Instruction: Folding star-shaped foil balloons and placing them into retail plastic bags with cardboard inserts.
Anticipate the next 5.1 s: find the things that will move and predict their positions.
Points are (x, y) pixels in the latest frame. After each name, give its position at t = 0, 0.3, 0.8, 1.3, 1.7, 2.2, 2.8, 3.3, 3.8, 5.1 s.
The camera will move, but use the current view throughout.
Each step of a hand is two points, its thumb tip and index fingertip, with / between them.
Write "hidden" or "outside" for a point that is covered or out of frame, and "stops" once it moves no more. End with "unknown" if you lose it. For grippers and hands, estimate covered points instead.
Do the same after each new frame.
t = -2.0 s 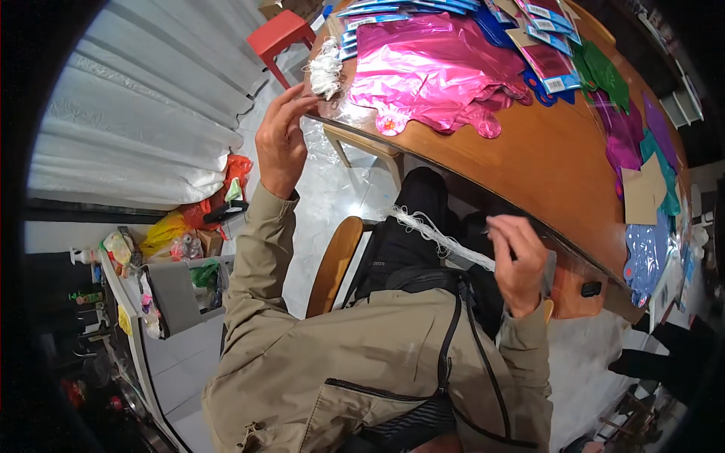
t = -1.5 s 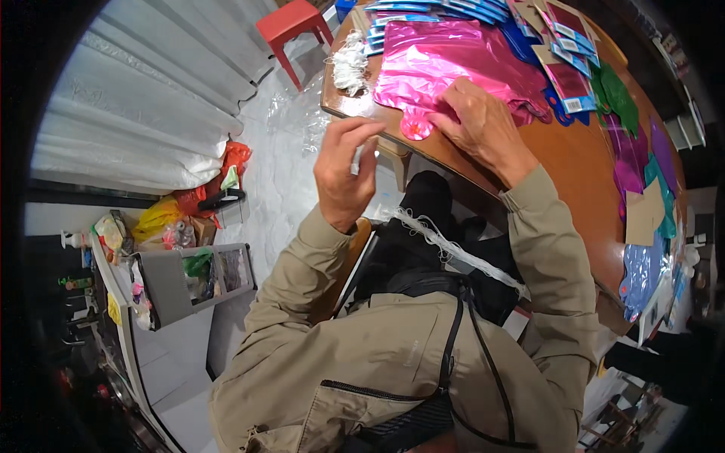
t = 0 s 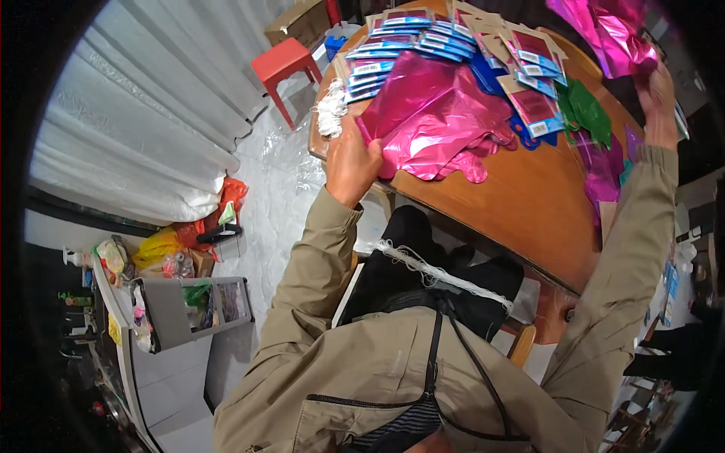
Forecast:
pink foil star balloon: (606, 28) (577, 140) (519, 198) (522, 184) (514, 207) stops
packaged balloons with barcode labels: (532, 108) (532, 108) (532, 108) (532, 108) (533, 105) (528, 99) (532, 75) (530, 91) (527, 81) (527, 76)
left hand: (375, 140)/(358, 121) (423, 155)/(399, 124) (494, 193)/(480, 163) (517, 229)/(529, 214) (514, 177)/(527, 166) (486, 91)/(488, 78) (526, 81)/(518, 86) (508, 69)/(507, 71) (527, 83)/(522, 85) (511, 68)/(507, 71)
right hand: (642, 44)/(634, 34) (572, 183)/(568, 179) (544, 233)/(545, 219) (552, 218)/(555, 203) (521, 131)/(527, 115) (524, 113)/(528, 110) (531, 99)/(534, 97) (538, 118)/(548, 108) (535, 110)/(545, 108) (526, 137)/(528, 134)

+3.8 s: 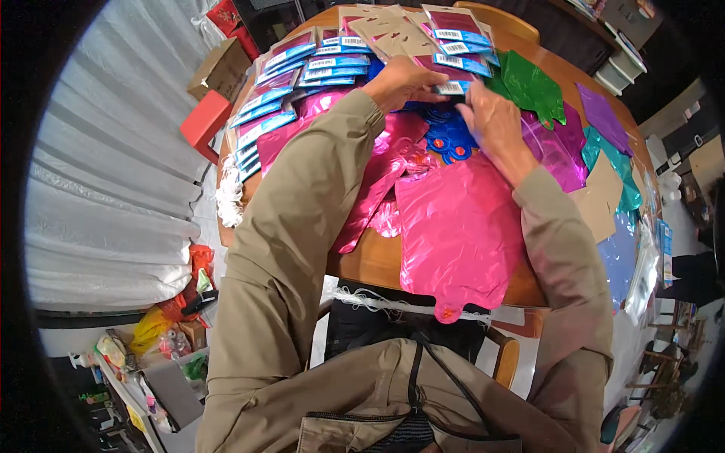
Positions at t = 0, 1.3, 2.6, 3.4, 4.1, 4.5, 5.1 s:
blue foil star balloon: (439, 122) (439, 122) (394, 109) (403, 108) (407, 111) (411, 113) (415, 117)
left hand: (445, 79)/(441, 83) (422, 67)/(419, 71) (391, 148)/(391, 137) (415, 112)/(411, 119) (418, 113)/(413, 118) (416, 112)/(405, 121) (422, 116)/(405, 129)
right hand: (464, 107)/(474, 102) (455, 148)/(457, 144) (428, 123)/(433, 120) (436, 116)/(433, 116) (434, 117)/(432, 117) (434, 116)/(432, 118) (440, 108)/(441, 107)

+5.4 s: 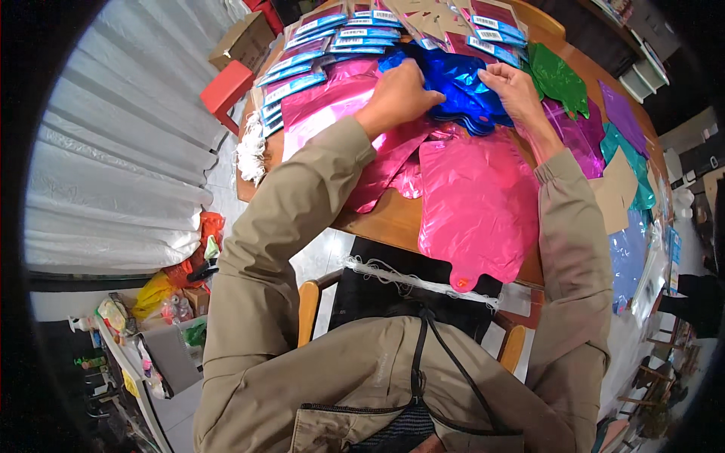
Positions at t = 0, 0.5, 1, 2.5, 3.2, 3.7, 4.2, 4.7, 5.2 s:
blue foil star balloon: (455, 82) (430, 65) (435, 66) (498, 176) (490, 207) stops
left hand: (438, 84)/(424, 88) (450, 95)/(440, 87) (447, 94)/(436, 90) (458, 149)/(459, 140) (446, 173)/(455, 173) (491, 172)/(496, 164) (515, 150)/(517, 146) (551, 104)/(552, 95) (547, 90)/(553, 87)
right hand: (478, 74)/(477, 78) (463, 91)/(462, 78) (460, 95)/(459, 65) (499, 234)/(494, 212) (495, 270)/(488, 256) (585, 137)/(588, 132) (557, 93)/(563, 95) stops

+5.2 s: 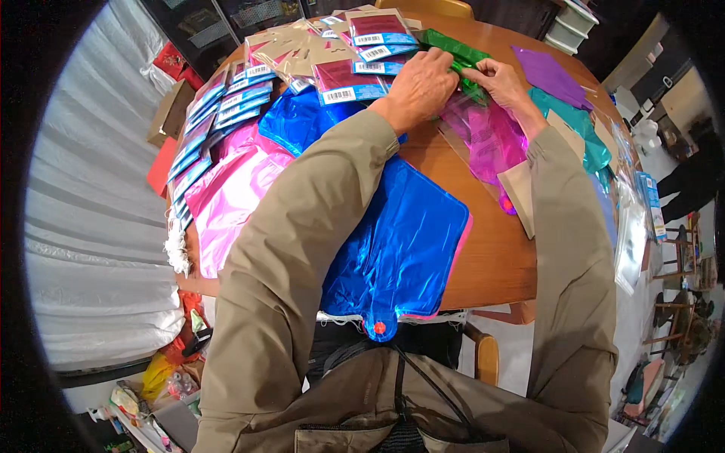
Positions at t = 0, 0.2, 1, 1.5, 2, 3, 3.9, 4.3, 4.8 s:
green foil star balloon: (462, 57) (464, 59) (580, 24) (457, 175) (418, 228) (419, 270) stops
brown cardboard inserts: (530, 181) (530, 181) (530, 181) (530, 181) (530, 181) (547, 163) (559, 140) (569, 131) (646, 169)
clear plastic bag: (469, 134) (469, 134) (469, 134) (469, 134) (469, 134) (480, 140) (525, 119) (534, 149) (655, 175)
left hand: (443, 82)/(449, 76) (455, 80)/(462, 73) (457, 79)/(446, 76) (395, 59)/(410, 101) (353, 169)/(353, 135) (470, 171)/(488, 139) (481, 119)/(480, 113) (494, 132)/(489, 125) (625, 175)/(619, 175)
right hand: (464, 74)/(472, 77) (470, 67)/(473, 74) (591, 13)/(585, 11) (402, 223)/(405, 222) (406, 270)/(409, 258) (533, 209)/(535, 197) (563, 175)/(565, 173) (579, 164)/(578, 157) (652, 211)/(656, 202)

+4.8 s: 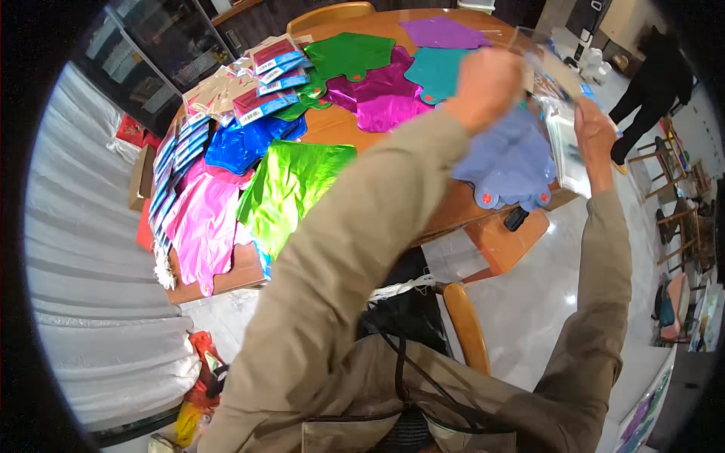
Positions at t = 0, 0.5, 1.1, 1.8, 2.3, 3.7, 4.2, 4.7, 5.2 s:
magenta foil star balloon: (385, 96) (385, 96) (385, 96) (385, 96) (370, 92) (398, 91) outside (339, 37) (306, 191)
brown cardboard inserts: (557, 70) (551, 100) stops
clear plastic bag: (528, 54) (559, 132) (553, 147) (553, 147) (553, 147) hidden hidden hidden hidden
left hand: (513, 76)/(507, 80) (538, 143)/(535, 137) (293, 182)/(294, 163) (292, 207)/(299, 190) (290, 207)/(297, 188) (381, 107)/(383, 99) (388, 112)/(374, 98) (348, 56)/(364, 72) (285, 158)/(286, 150)
right hand: (581, 106)/(581, 96) (578, 141)/(577, 125) (494, 172)/(496, 156) (387, 142)/(387, 121) (387, 119)/(399, 116) (398, 74)/(398, 72) outside/(426, 0) (423, 0)/outside (309, 241)/(299, 234)

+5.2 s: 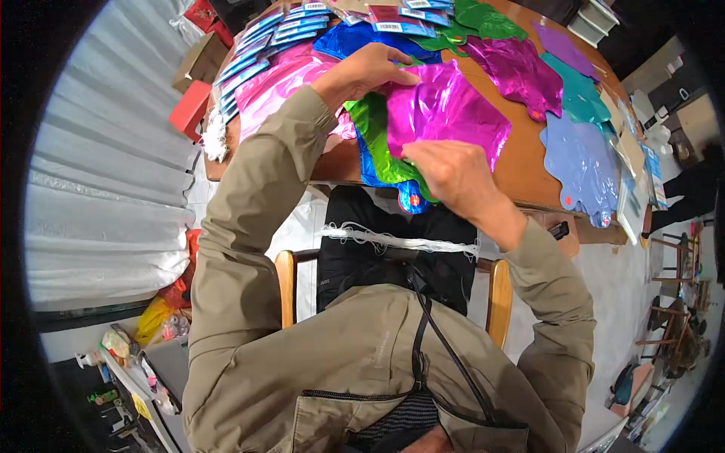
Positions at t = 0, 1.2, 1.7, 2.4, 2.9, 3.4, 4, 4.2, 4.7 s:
magenta foil star balloon: (445, 116) (412, 144) stops
teal foil star balloon: (578, 96) (590, 94) (595, 89) (593, 93) (605, 80) (570, 95) (467, 80) (443, 99) (434, 116)
left hand: (416, 78)/(414, 73) (513, 75)/(512, 69) (587, 89)/(569, 96) (566, 76)/(559, 76) (579, 92)/(577, 79) (517, 55)/(513, 49) (404, 54)/(390, 59) (386, 63)/(372, 69) (366, 86)/(355, 85)
right hand: (419, 163)/(412, 152) (584, 107)/(591, 109) (580, 106)/(586, 109) (584, 122)/(584, 114) (600, 115)/(587, 113) (579, 107)/(577, 106) (520, 88)/(524, 100) (515, 93)/(517, 104) (580, 188)/(590, 170)

